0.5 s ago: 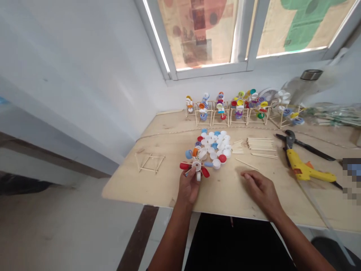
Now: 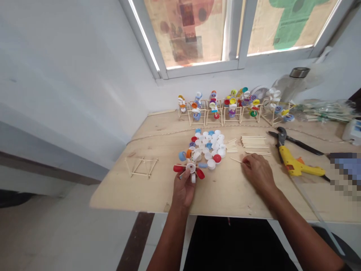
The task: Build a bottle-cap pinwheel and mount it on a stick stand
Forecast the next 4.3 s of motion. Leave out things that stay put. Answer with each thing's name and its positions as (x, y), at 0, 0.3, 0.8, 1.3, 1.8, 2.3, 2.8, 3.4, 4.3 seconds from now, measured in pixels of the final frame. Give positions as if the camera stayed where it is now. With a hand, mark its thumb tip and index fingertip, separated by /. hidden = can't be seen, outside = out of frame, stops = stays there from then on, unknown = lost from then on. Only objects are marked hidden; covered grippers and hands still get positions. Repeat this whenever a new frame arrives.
bottle-cap pinwheel: (190, 167) (190, 167) (190, 167) (190, 167) (190, 168) (205, 171) (211, 170) stops
thin wooden stick: (239, 161) (238, 161) (241, 164) (240, 174) (247, 179) (248, 175) (233, 180) (228, 184) (228, 183)
left hand: (189, 169)/(189, 166) (189, 169)/(189, 167) (188, 169)/(188, 167) (189, 169)/(189, 167) (190, 170)/(189, 167) (206, 173)/(203, 170) (213, 175)/(206, 169) (216, 177)/(208, 170) (214, 175)/(204, 170)
right hand: (244, 163)/(244, 164) (242, 160)/(242, 161) (245, 166)/(245, 169) (242, 176)/(243, 178) (251, 181)/(247, 181) (254, 180)/(249, 177) (244, 188)/(240, 187) (229, 186)/(227, 186) (233, 187)/(231, 192)

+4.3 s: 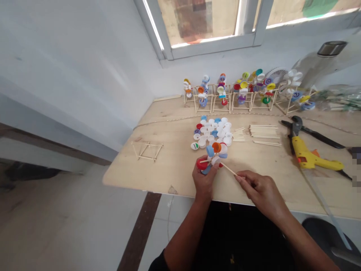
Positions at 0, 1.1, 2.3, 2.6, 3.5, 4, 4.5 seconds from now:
bottle-cap pinwheel: (214, 160) (207, 157) (206, 158) stops
thin wooden stick: (232, 172) (245, 163) stops
yellow hot glue gun: (305, 155) (305, 155) (303, 153) (303, 154) (285, 163) (283, 169) (284, 170)
left hand: (217, 163)/(208, 157) (208, 161)/(203, 156) (206, 161)/(202, 156) (206, 161)/(203, 157) (207, 162)/(204, 158) (211, 165)/(207, 160) (211, 164)/(206, 160)
right hand: (237, 175)/(234, 180) (314, 166)/(310, 154) (311, 161)/(308, 150) (312, 161)/(308, 150) (274, 162)/(269, 161) (270, 166)/(267, 165) (269, 167)/(267, 166)

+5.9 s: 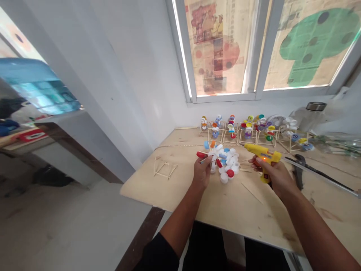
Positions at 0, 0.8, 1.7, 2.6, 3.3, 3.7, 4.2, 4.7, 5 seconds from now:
bottle-cap pinwheel: (213, 155) (209, 144) stops
yellow hot glue gun: (265, 157) (230, 143) (230, 143) (231, 142) (232, 142) (235, 145) (239, 147) (254, 166) (272, 173)
left hand: (212, 157)/(210, 157) (210, 146)/(208, 144) (211, 147)/(209, 145) (210, 147)/(208, 144) stops
right hand: (254, 160)/(252, 159) (232, 156)/(232, 158) (234, 156)/(233, 158) (235, 155)/(234, 157) (237, 153)/(235, 157) (236, 156)/(238, 157) (243, 160)/(246, 160) (268, 182)/(265, 174) (290, 191)/(285, 180)

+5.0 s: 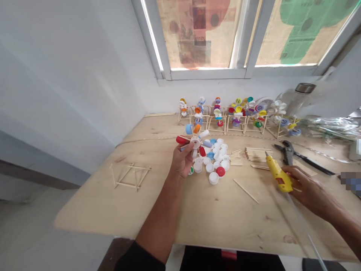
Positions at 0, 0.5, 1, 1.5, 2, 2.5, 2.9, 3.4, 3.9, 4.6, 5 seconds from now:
bottle-cap pinwheel: (195, 142) (194, 142) (194, 141) (194, 141) (198, 143) (208, 147) (214, 150) (217, 147) (213, 150) stops
yellow hot glue gun: (280, 175) (301, 180) stops
left hand: (194, 143)/(193, 141) (195, 144)/(192, 142) (194, 143)/(191, 142) (193, 144)/(192, 141) (198, 145)/(196, 142) (208, 150)/(206, 146) (208, 151)/(209, 142) (212, 153)/(212, 145) (213, 151)/(208, 145) (214, 153)/(208, 145) (214, 154)/(211, 146)
right hand: (286, 186)/(280, 173) (305, 186)/(300, 174) (312, 180)/(296, 176) (314, 178)/(296, 172) (279, 167)/(271, 156) (219, 156)/(216, 150) (224, 155)/(221, 152) (226, 154)/(223, 151) (222, 158)/(219, 154) (220, 159)/(213, 153) (221, 159)/(216, 154)

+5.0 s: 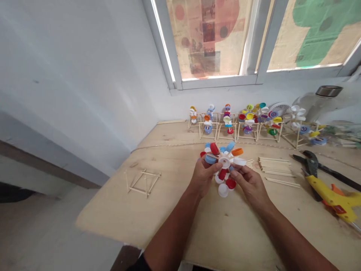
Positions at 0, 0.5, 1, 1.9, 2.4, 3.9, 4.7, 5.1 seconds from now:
left hand: (224, 165)/(221, 156) (225, 166)/(223, 160) (225, 165)/(222, 160) (225, 165)/(222, 160) (222, 166)/(219, 161) (231, 170)/(227, 163) (222, 164)/(215, 154) (224, 167)/(219, 157)
right hand: (231, 171)/(226, 164) (229, 172)/(225, 165) (230, 172)/(225, 166) (231, 171)/(227, 164) (234, 169)/(230, 162) (241, 164)/(236, 161) (232, 171)/(228, 164) (239, 165)/(233, 159)

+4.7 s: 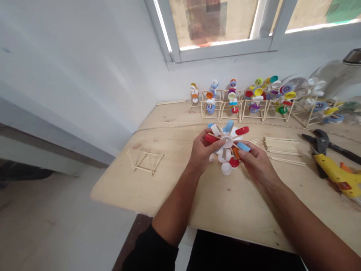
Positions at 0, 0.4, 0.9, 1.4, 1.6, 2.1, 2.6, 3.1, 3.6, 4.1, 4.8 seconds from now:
bottle-cap pinwheel: (227, 141) (229, 146) (228, 146) (230, 143) (229, 144) (235, 147) (237, 145) (233, 146) (240, 146) (241, 145) (231, 145)
left hand: (227, 142)/(219, 133) (229, 146)/(223, 136) (226, 141)/(224, 136) (231, 146)/(225, 139) (231, 147)/(224, 140) (234, 150)/(229, 139) (232, 145)/(228, 142) (232, 149)/(228, 143) (234, 147)/(231, 141) (236, 148)/(232, 139) (231, 146)/(226, 137)
right hand: (237, 150)/(232, 143) (245, 144)/(238, 139) (243, 144)/(238, 140) (247, 143)/(241, 139) (247, 143)/(244, 136) (249, 142)/(245, 137) (251, 140)/(247, 137) (250, 143)/(246, 133) (251, 141)/(246, 137) (254, 140)/(247, 136) (243, 145)/(238, 140)

